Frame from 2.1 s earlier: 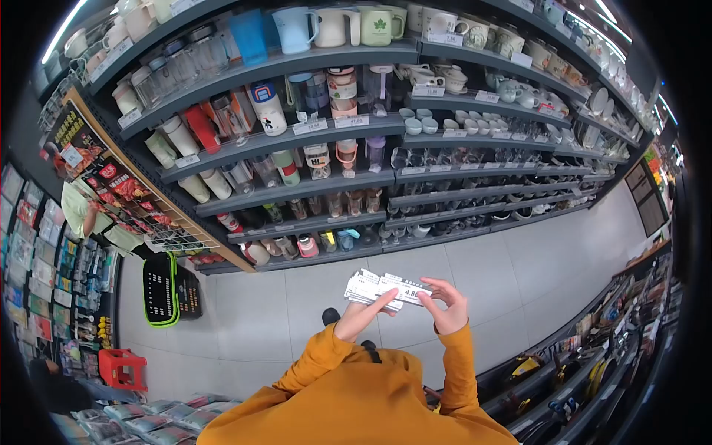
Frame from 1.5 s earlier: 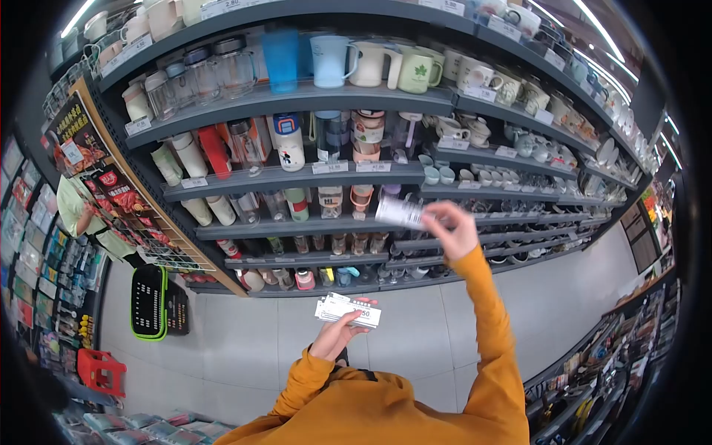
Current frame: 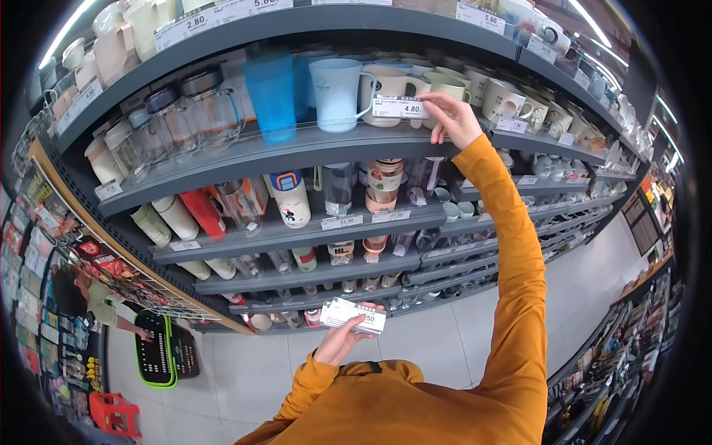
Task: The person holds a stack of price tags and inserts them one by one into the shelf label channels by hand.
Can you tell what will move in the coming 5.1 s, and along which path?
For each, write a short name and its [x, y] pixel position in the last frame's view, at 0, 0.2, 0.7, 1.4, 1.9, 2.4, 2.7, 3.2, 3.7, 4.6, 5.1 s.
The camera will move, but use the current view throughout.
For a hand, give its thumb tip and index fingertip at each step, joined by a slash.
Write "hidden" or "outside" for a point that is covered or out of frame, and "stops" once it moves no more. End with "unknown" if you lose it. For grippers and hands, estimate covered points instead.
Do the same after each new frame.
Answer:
stack of white price tags: [354, 316] [350, 319] [354, 324] [399, 344] [477, 384] [503, 405] [505, 416] [507, 421] [511, 418] [499, 418] [475, 414]
4.80 price tag: [399, 107] [395, 111] [394, 121] stops
35.50 price tag: [357, 318] [354, 321] [357, 326] [397, 342] [478, 377] [535, 354] [587, 327] [594, 337] [593, 337] [547, 365] [503, 371]
50.50 price tag: hidden hidden hidden hidden hidden [505, 406] [507, 416] [509, 422] [513, 418] [502, 417] [478, 414]
left hand: [363, 316]/[372, 306] [359, 318]/[367, 307] [363, 324]/[372, 313] [410, 341]/[414, 331] [491, 378]/[487, 374] [513, 403]/[512, 391] [514, 416]/[514, 403] [516, 421]/[515, 409] [520, 417]/[519, 406] [508, 416]/[509, 406] [485, 412]/[487, 402]
right hand: [428, 104]/[419, 100] [422, 106]/[412, 101] [424, 116]/[413, 105] [454, 183]/[451, 157] [497, 379]/[498, 378] [550, 358]/[545, 360] [599, 333]/[596, 330] [607, 343]/[605, 334] [606, 343]/[605, 333] [565, 366]/[562, 365] [524, 372]/[523, 354]

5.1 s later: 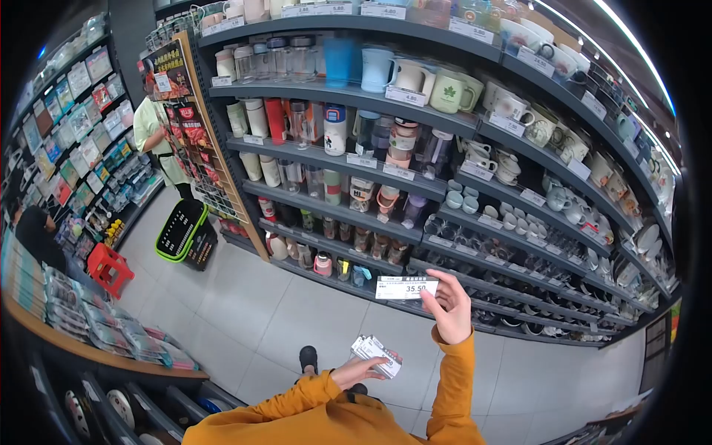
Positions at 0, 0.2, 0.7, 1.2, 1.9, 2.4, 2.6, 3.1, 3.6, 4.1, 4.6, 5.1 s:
stack of white price tags: [376, 356] [343, 320] [252, 226] [241, 205] [241, 208] [273, 232] [295, 263] [330, 316] [338, 327] [327, 319] [281, 274] [247, 207]
35.50 price tag: [407, 288] [358, 239] [259, 71] [255, 74] [248, 79] stops
50.50 price tag: [379, 358] [343, 320] [249, 221] [238, 200] [238, 203] [275, 227] [308, 254] [369, 261] [388, 266] [379, 247] [312, 222] [272, 187]
19.80 price tag: hidden hidden hidden hidden hidden hidden hidden [336, 317] [343, 328] [332, 319] [284, 273] [250, 207]
left hand: [385, 359]/[395, 356] [350, 323]/[361, 321] [256, 226]/[268, 226] [244, 205]/[256, 205] [245, 208]/[257, 208] [282, 234]/[287, 239] [306, 267]/[315, 267] [342, 319]/[353, 312] [347, 330]/[359, 324] [336, 322]/[348, 316] [287, 274]/[297, 270] [251, 206]/[260, 207]
right hand: [423, 295]/[428, 276] [369, 248]/[377, 236] [268, 72]/[273, 69] [262, 70]/[263, 68] [246, 74]/[247, 69] [296, 244]/[302, 245] [326, 266]/[329, 270] [390, 269]/[391, 274] [409, 277]/[406, 278] [399, 265]/[400, 263] [324, 232]/[328, 228] [282, 192]/[285, 190]

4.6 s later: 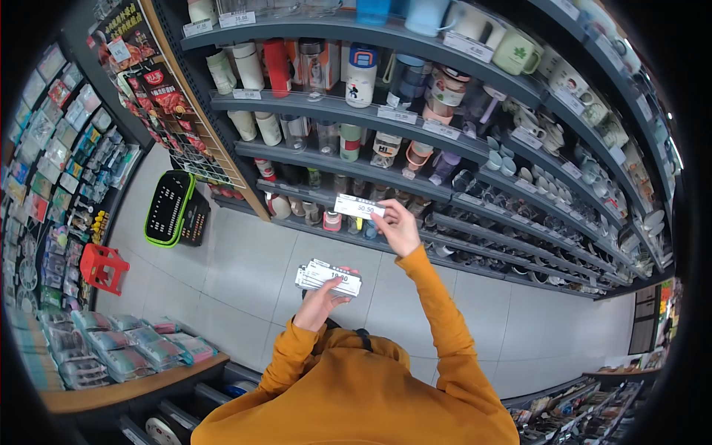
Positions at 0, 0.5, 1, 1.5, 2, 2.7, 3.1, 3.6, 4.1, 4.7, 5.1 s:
stack of white price tags: [328, 279] [256, 186] [243, 162] [243, 150] [260, 134] [313, 204] [315, 228] [303, 272] [308, 260] [327, 181] [328, 150]
50.50 price tag: [359, 207] [282, 155] [267, 144] [263, 146] [265, 147] stops
19.80 price tag: [333, 277] [261, 188] [248, 164] [249, 153] [270, 136] [342, 194] [347, 216] [352, 257] [370, 225] [412, 175] [409, 178]
25.00 price tag: hidden hidden hidden hidden hidden [321, 209] [324, 234] [309, 275] [315, 263] [333, 183] [333, 151]
left hand: [338, 280]/[346, 270] [261, 185]/[272, 183] [247, 159]/[257, 159] [248, 148]/[258, 148] [266, 134]/[274, 135] [327, 198]/[340, 195] [331, 226]/[343, 219] [314, 274]/[327, 266] [317, 263]/[330, 256] [334, 182]/[347, 179] [335, 149]/[347, 148]
right hand: [373, 216]/[376, 209] [292, 155]/[295, 152] [275, 142]/[277, 142] [275, 147]/[272, 143] [305, 139]/[301, 142] [365, 202]/[369, 205] [368, 232]/[376, 213] [368, 271]/[374, 257] [385, 236]/[388, 227] [420, 180]/[424, 177] [418, 181]/[421, 178]

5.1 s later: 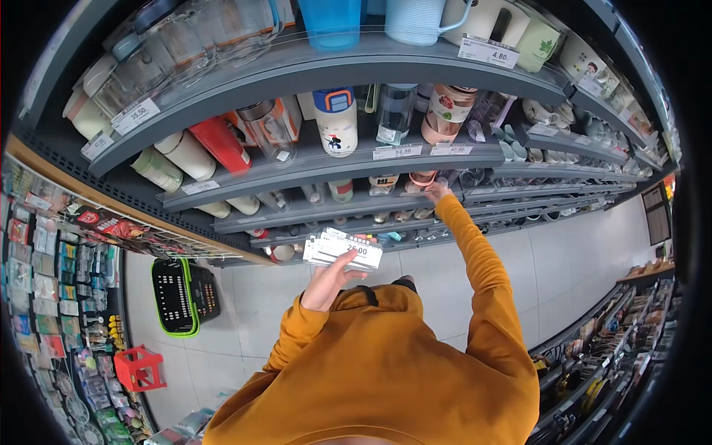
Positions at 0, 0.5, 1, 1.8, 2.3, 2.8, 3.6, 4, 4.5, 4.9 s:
stack of white price tags: [343, 251] [357, 226] [357, 213] [413, 263] [434, 323] [307, 328] [214, 282] [204, 256] [220, 255] [244, 265]
25.00 price tag: [349, 250] [363, 229] [364, 215] [421, 250] [455, 298] [343, 251] [234, 171] [237, 177] stops
2.50 price tag: hidden hidden hidden hidden hidden [313, 336] [209, 281] [199, 251] [222, 246] [263, 246]
left hand: [352, 251]/[363, 237] [367, 226]/[374, 215] [370, 211]/[377, 194] [436, 263]/[439, 253] [455, 323]/[451, 304] [314, 331]/[318, 307] [216, 285]/[223, 274] [207, 258]/[215, 250] [228, 255]/[236, 246] [251, 270]/[262, 253]
right hand: [425, 194]/[427, 190] [430, 194]/[430, 190] [428, 202]/[427, 192] [458, 260]/[464, 238] [487, 309]/[489, 293] [367, 267]/[366, 254] [233, 167]/[238, 163] [224, 236]/[225, 229] [254, 252]/[258, 237] [295, 252]/[300, 241]

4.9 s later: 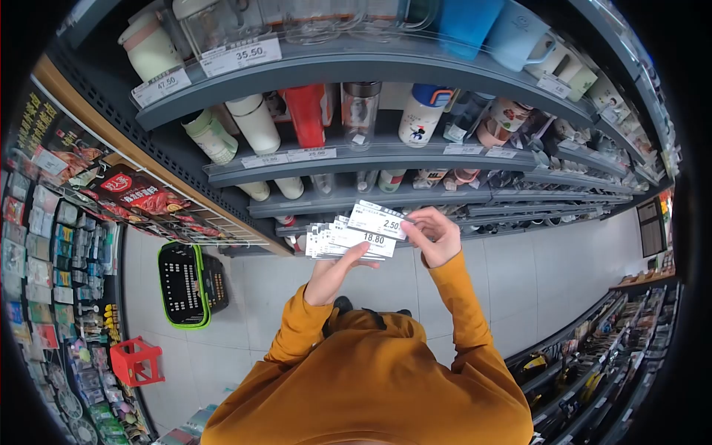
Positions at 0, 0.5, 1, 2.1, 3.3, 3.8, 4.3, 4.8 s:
stack of white price tags: [350, 240] [439, 265] [435, 284] [476, 320] [517, 347] [523, 346] [530, 344] [536, 340]
2.50 price tag: [379, 220] [508, 52] [481, 41] hidden hidden [482, 57] stops
18.80 price tag: [362, 239] [450, 263] [445, 280] [494, 302] [535, 323] [542, 324] [549, 323] [554, 322]
left hand: [363, 244]/[369, 229] [454, 268]/[454, 244] [449, 287]/[447, 263] [492, 320]/[495, 304] [523, 343]/[528, 328] [527, 344]/[530, 329] [533, 341]/[535, 330] [540, 338]/[540, 328]
right hand: [404, 228]/[406, 219] [538, 73]/[534, 61] [515, 48]/[503, 38] [509, 305]/[513, 298] [545, 325]/[547, 318] [551, 327]/[553, 321] [557, 328]/[561, 318] [563, 329]/[566, 316]

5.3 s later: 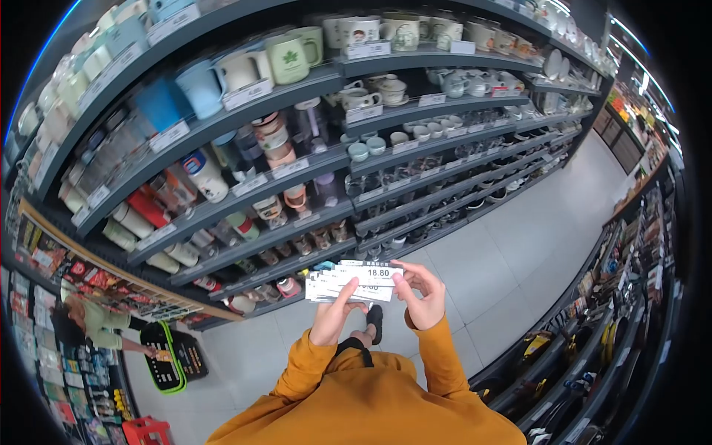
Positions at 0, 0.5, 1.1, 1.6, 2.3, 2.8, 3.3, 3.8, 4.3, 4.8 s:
stack of white price tags: [347, 287] [436, 219] [524, 225] [539, 206] [529, 187] [554, 189] stops
18.80 price tag: [370, 273] [455, 212] [536, 220] [546, 197] [528, 169] [557, 148] [564, 112] [561, 114] [551, 90] [503, 45]
left hand: [354, 282]/[359, 273] [444, 217]/[446, 213] [531, 223]/[529, 223] [545, 203]/[541, 201] [533, 187]/[525, 181] [558, 187]/[550, 182] [565, 189]/[557, 186] stops
right hand: [394, 279]/[393, 265] [480, 218]/[479, 210] [548, 223]/[549, 216] [555, 197]/[552, 189] [534, 168]/[529, 161] [562, 146]/[556, 140] [569, 113]/[565, 106] [566, 114]/[561, 107] [557, 91]/[552, 86] [508, 43]/[506, 39]

